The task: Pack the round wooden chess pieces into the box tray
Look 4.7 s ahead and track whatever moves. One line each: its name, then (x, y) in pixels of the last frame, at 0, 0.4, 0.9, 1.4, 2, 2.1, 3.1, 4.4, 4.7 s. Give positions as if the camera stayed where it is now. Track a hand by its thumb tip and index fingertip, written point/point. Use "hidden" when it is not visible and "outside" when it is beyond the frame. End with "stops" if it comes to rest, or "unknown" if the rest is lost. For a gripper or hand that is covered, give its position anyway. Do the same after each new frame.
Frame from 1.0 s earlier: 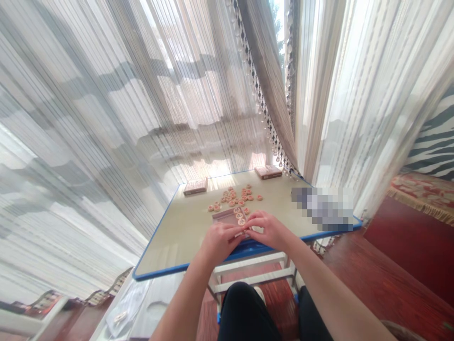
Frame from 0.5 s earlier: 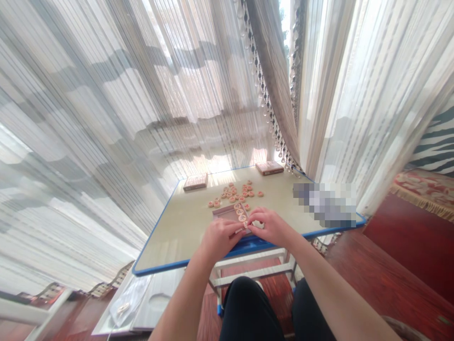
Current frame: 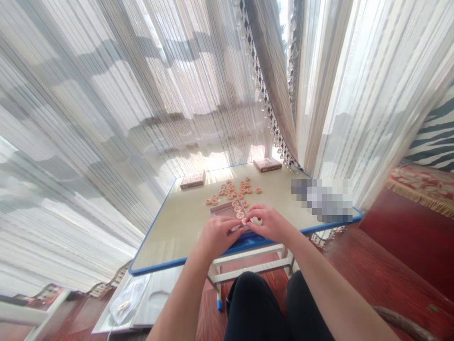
left hand: (244, 230)/(246, 225) (244, 228)/(240, 220) (245, 230)/(239, 225) (245, 230)/(242, 229) (245, 228)/(240, 229) (242, 225)/(239, 227) (219, 187)/(225, 185) (226, 194)/(228, 195) (225, 194)/(227, 193)
right hand: (250, 224)/(246, 225) (251, 218)/(246, 221) (250, 217)/(246, 219) (251, 217)/(246, 219) (251, 218)/(244, 217) (251, 218)/(245, 218) (234, 185)/(231, 188) (235, 191)/(234, 194) (234, 192)/(233, 195)

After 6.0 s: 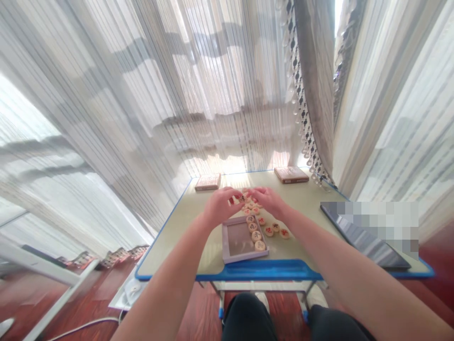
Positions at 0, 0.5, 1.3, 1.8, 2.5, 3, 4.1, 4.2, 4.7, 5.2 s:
round wooden chess piece with black character: (242, 197) (234, 215) (243, 224) stops
left hand: (244, 204)/(244, 199) (239, 218)/(237, 213) (244, 229)/(243, 225) (245, 227)/(244, 226) (244, 226)/(243, 225) (244, 227)/(243, 225) (218, 209)/(224, 206) (219, 209)/(225, 206) (227, 193)/(233, 192) (238, 204)/(237, 204)
right hand: (249, 190)/(247, 199) (254, 207)/(251, 208) (254, 210)/(256, 221) (255, 217)/(249, 220) (257, 213)/(252, 215) (258, 212)/(253, 215) (268, 220)/(264, 214) (267, 219)/(263, 213) (270, 217)/(264, 212) (270, 215)/(263, 208)

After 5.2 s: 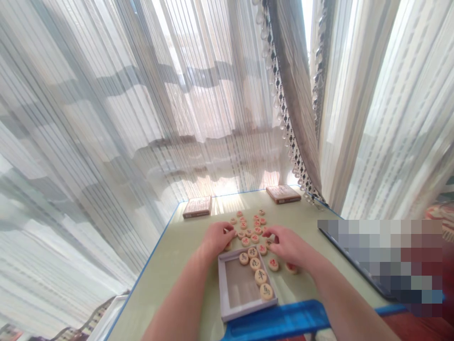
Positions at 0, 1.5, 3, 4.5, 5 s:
round wooden chess piece with black character: (233, 233) (246, 228) (246, 260) (248, 251) (248, 251)
left hand: (234, 232)/(233, 232) (244, 231)/(243, 223) (239, 257)/(238, 253) (239, 252)/(236, 251) (238, 242)/(235, 243)
right hand: (272, 244)/(262, 235) (246, 230)/(243, 223) (248, 259)/(246, 252) (261, 217)/(256, 216) (267, 217)/(262, 214)

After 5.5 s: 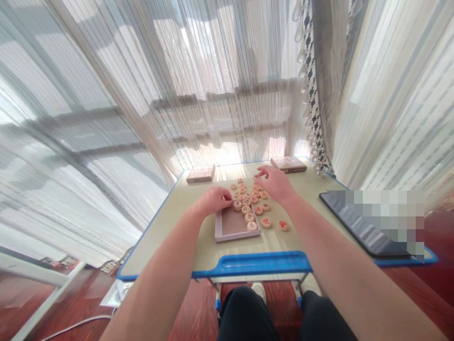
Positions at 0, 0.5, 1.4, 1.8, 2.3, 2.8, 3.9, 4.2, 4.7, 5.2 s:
round wooden chess piece with black character: (258, 176) (235, 215) (234, 219) (233, 218) (239, 215) stops
right hand: (258, 178)/(257, 170) (237, 218)/(233, 221) (238, 218)/(231, 220) (239, 218)/(231, 220) (243, 217)/(238, 219) (243, 215)/(237, 215) (253, 208)/(244, 210) (254, 205)/(246, 208) (253, 206)/(246, 208) (258, 188)/(254, 190)

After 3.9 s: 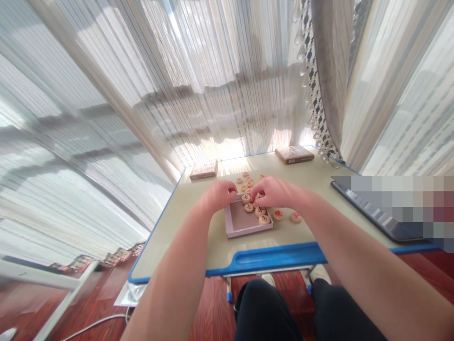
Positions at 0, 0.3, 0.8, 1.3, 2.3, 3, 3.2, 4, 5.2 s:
round wooden chess piece with black character: hidden hidden hidden hidden hidden (246, 181) (247, 182) (250, 203) (250, 204)
left hand: (231, 193)/(237, 196) (232, 193)/(237, 196) (236, 197)/(238, 197) (233, 193)/(238, 194) (228, 182)/(233, 181) (248, 179)/(248, 181) (249, 181)/(248, 181) (234, 192)/(236, 193) (228, 186)/(235, 189)
right hand: (262, 201)/(253, 203) (263, 197)/(254, 201) (262, 199)/(254, 202) (264, 180)/(260, 183) (257, 185)/(256, 184) (248, 183)/(247, 181) (247, 184)/(245, 180) (252, 208)/(247, 203) (252, 208)/(246, 205)

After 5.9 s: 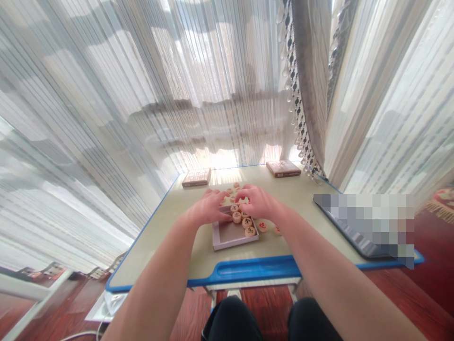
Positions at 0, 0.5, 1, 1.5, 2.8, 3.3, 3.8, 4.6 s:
round wooden chess piece: hidden hidden hidden hidden (259, 195) (230, 219) stops
left hand: (232, 219)/(229, 199) (230, 221)/(229, 198) (217, 210)/(225, 202) (234, 205)/(232, 207) (218, 207)/(225, 207) stops
right hand: (242, 204)/(235, 204) (241, 217)/(235, 217) (255, 199)/(255, 199) (259, 211)/(261, 210) (261, 201)/(256, 198) (234, 223)/(226, 220) (232, 223)/(227, 222) (231, 224)/(231, 226)

